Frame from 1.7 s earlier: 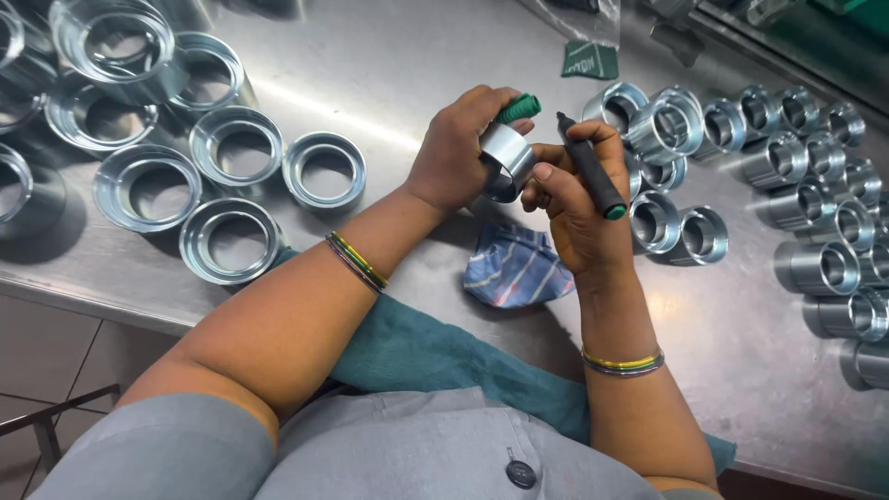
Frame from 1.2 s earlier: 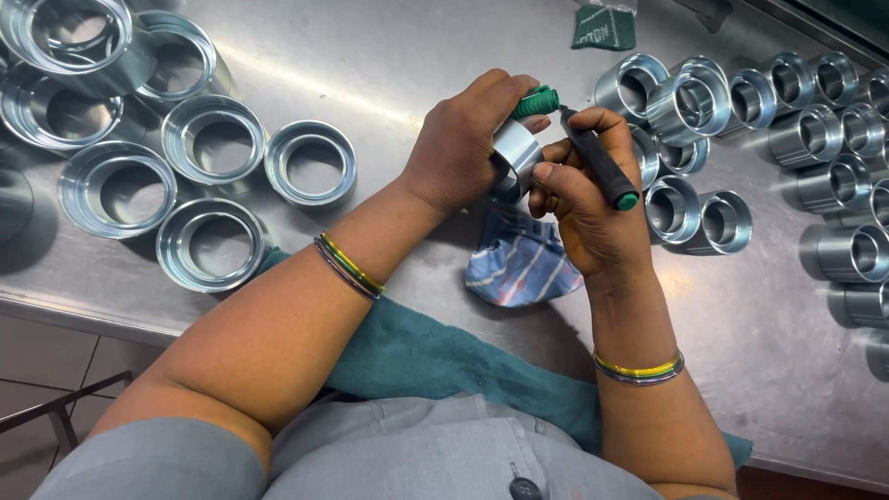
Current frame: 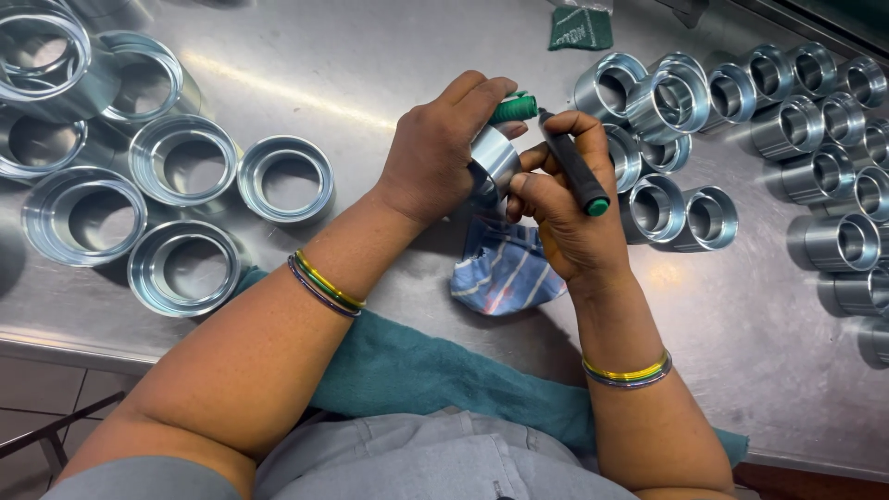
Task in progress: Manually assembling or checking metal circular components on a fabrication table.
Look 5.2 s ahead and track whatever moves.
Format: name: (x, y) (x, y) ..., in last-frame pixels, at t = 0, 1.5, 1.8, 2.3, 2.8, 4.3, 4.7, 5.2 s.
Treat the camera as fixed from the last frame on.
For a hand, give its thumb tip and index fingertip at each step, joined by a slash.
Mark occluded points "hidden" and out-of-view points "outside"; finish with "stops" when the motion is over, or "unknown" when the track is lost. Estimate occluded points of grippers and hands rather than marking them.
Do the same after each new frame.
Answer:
black marker pen: (574, 164) (620, 208) (626, 174) (623, 159) (437, 16) stops
green marker cap: (515, 108) (495, 90) (518, 134) (538, 135) hidden (364, 54) stops
shiny steel ring: (493, 162) (489, 151) (491, 182) (490, 158) (471, 125) outside stops
left hand: (518, 127)/(513, 87) (501, 112)/(496, 73) (511, 163)/(525, 111) (486, 127)/(506, 57) (489, 68)/(499, 51) (493, 141)/(486, 98) (488, 159)/(480, 123) (302, 185)/(231, 116)
right hand: (521, 180)/(550, 120) (581, 173)/(581, 148) (582, 147)/(567, 134) (573, 140)/(569, 130) (483, 185)/(489, 154) (603, 66)/(640, 50) (677, 168)/(652, 154) (520, 217)/(513, 201)

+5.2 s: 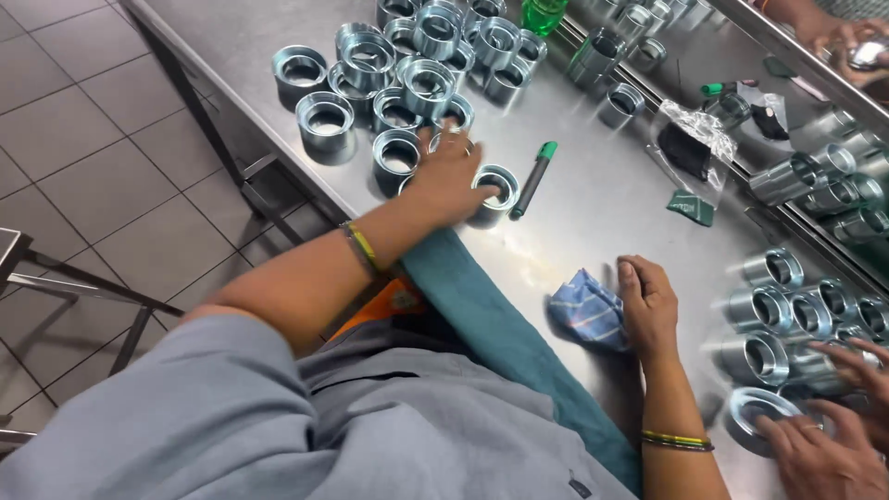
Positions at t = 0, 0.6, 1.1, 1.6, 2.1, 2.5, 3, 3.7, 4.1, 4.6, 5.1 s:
shiny steel ring: (492, 190) (513, 196) (493, 204) (631, 113) (599, 168) (661, 209) (653, 200) (635, 161) (632, 60) (672, 69) (736, 84)
left hand: (495, 194)/(477, 146) (486, 227)/(500, 198) (508, 234)/(492, 215) (657, 71)/(666, 94) (612, 192)/(602, 184) (618, 250)/(638, 212) (619, 238)/(626, 214) (633, 173)/(633, 189) (635, 169)/(620, 132) (630, 187)/(628, 151) (639, 201)/(640, 165)
right hand: (625, 269)/(622, 261) (526, 230)/(535, 193) (574, 216)/(571, 185) (483, 277)/(479, 276) (603, 339)/(609, 325) (622, 234)/(675, 201) (671, 253)/(666, 249) (612, 230)/(630, 203) (635, 112)/(652, 101) (501, 74)/(499, 43) (518, 83)/(512, 78)

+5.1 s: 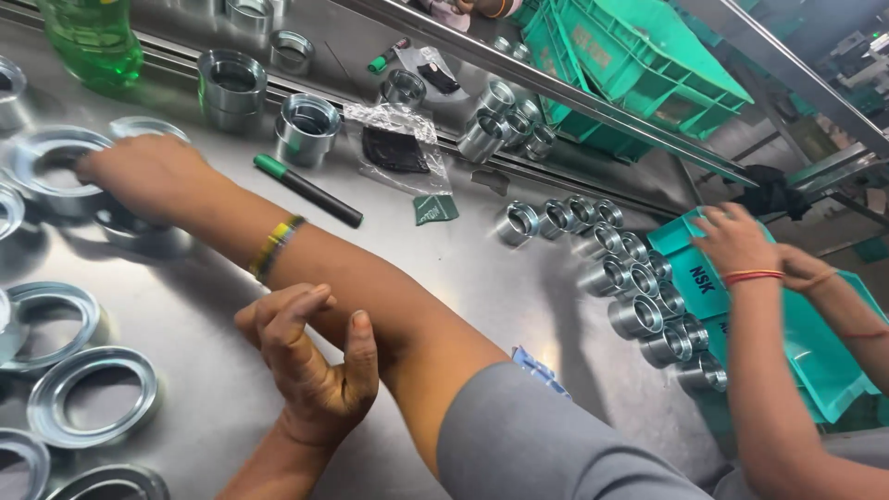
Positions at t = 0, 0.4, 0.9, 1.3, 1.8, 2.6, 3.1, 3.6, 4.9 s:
shiny steel ring: (58, 164) (206, 220) (377, 319) (375, 300) (384, 311) (369, 305) (363, 313) (352, 307) (363, 290)
shiny steel ring: (144, 226) (231, 321) (212, 327) stops
shiny steel ring: hidden (183, 274) (153, 271) stops
blue plaid cloth: (536, 369) (536, 369) (536, 369) (536, 369) (536, 369) (469, 332) (383, 287) (372, 293) (385, 407)
left hand: (357, 314)/(322, 292) (350, 299)/(315, 278) (383, 353)/(379, 311) (373, 339)/(373, 291) (381, 359)/(392, 303) (378, 332)/(364, 290) (383, 346)/(373, 304) (374, 330)/(363, 283) (369, 324)/(359, 270)
right hand: (101, 189)/(87, 185) (255, 263)/(240, 240) (400, 340)/(386, 320) (403, 304)/(395, 275) (411, 273)/(370, 292) (462, 333)/(463, 311) (386, 283)/(363, 259) (395, 282)/(372, 252) (403, 264)/(352, 305)

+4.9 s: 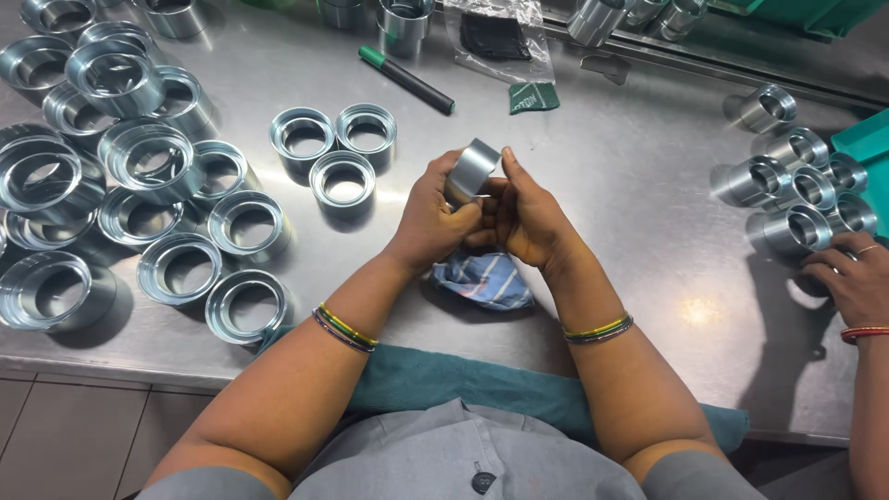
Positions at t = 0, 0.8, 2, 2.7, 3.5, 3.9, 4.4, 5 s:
shiny steel ring: (474, 171) (448, 170) (460, 189) (427, 199) (436, 195) (445, 194) (457, 191) (474, 187)
small green sandpaper piece: (533, 97) (532, 147) (540, 176) hidden hidden hidden hidden (545, 132)
left hand: (476, 204)/(472, 149) (464, 188)/(456, 173) (466, 211)/(467, 195) (456, 213)/(442, 195) (453, 215)/(447, 191) (449, 227)/(453, 199) (464, 229)/(477, 191) (493, 209)/(490, 187)
right hand: (516, 147)/(462, 187) (539, 162)/(542, 153) (539, 166)/(537, 183) (459, 152)/(449, 135) (445, 163)/(443, 124) (412, 216)/(404, 158) (405, 225)/(412, 150) (532, 163)/(543, 135)

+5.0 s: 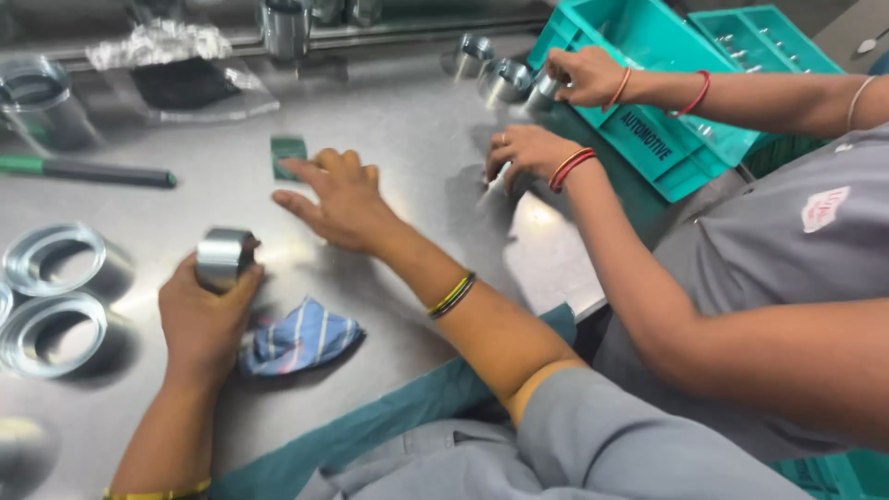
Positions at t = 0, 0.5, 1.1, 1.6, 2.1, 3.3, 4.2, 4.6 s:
shiny steel ring: (225, 258) (235, 249) (302, 247) (260, 252) (244, 239) (230, 251) (440, 158) (453, 134)
shiny steel ring: (58, 262) (58, 262) (58, 262) (58, 262) (58, 262) (58, 262) (165, 261) (168, 243)
left hand: (260, 268)/(246, 247) (272, 267)/(228, 239) (329, 255)/(304, 216) (301, 253)/(263, 211) (269, 279)/(233, 226) (249, 268)/(239, 233) (230, 269)/(180, 254) (207, 242)/(181, 249)
right hand: (278, 199)/(279, 164) (261, 255)/(247, 202) (291, 210)/(267, 234) (250, 220)/(230, 249) (267, 201)/(251, 230) (275, 204)/(262, 232) (440, 133)/(446, 131) (487, 50)/(504, 94)

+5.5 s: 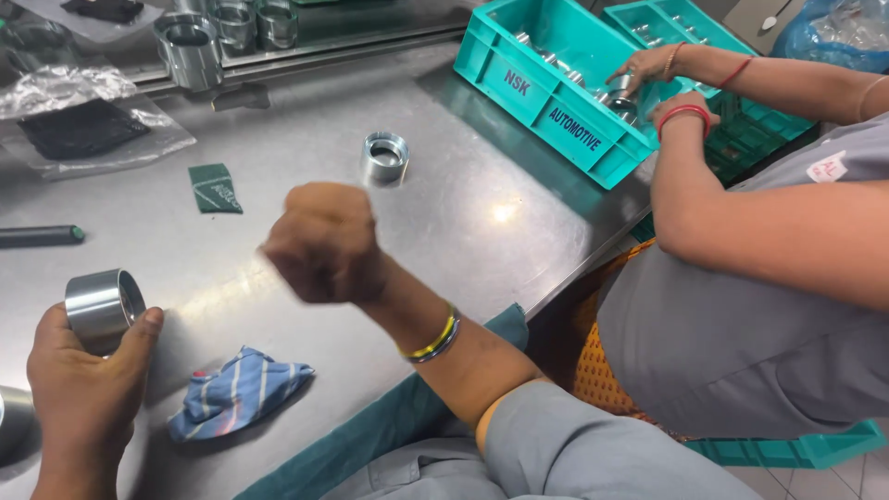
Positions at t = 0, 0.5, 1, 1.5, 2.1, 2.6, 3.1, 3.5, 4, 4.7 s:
shiny steel ring: (104, 308) (178, 297) (166, 306) (148, 315) (151, 315) (162, 314) (113, 337) (220, 274) (361, 138) (286, 162)
shiny steel ring: outside outside outside outside outside outside outside outside (91, 343) (121, 343)
left hand: (152, 313)/(117, 304) (208, 338)/(161, 287) (204, 339)/(159, 291) (199, 334)/(165, 293) (211, 342)/(163, 287) (208, 345)/(168, 286) (68, 329)/(110, 329) (102, 320)/(35, 317) (138, 354)/(128, 343) (188, 366)/(155, 318)
right hand: (259, 241)/(281, 252) (220, 241)/(199, 276) (178, 265)/(172, 316) (131, 355)/(145, 276) (166, 270)/(163, 292) (196, 266)/(176, 288) (166, 278)/(171, 305) (228, 287)/(252, 265) (374, 158)/(370, 140) (92, 347)/(95, 301)

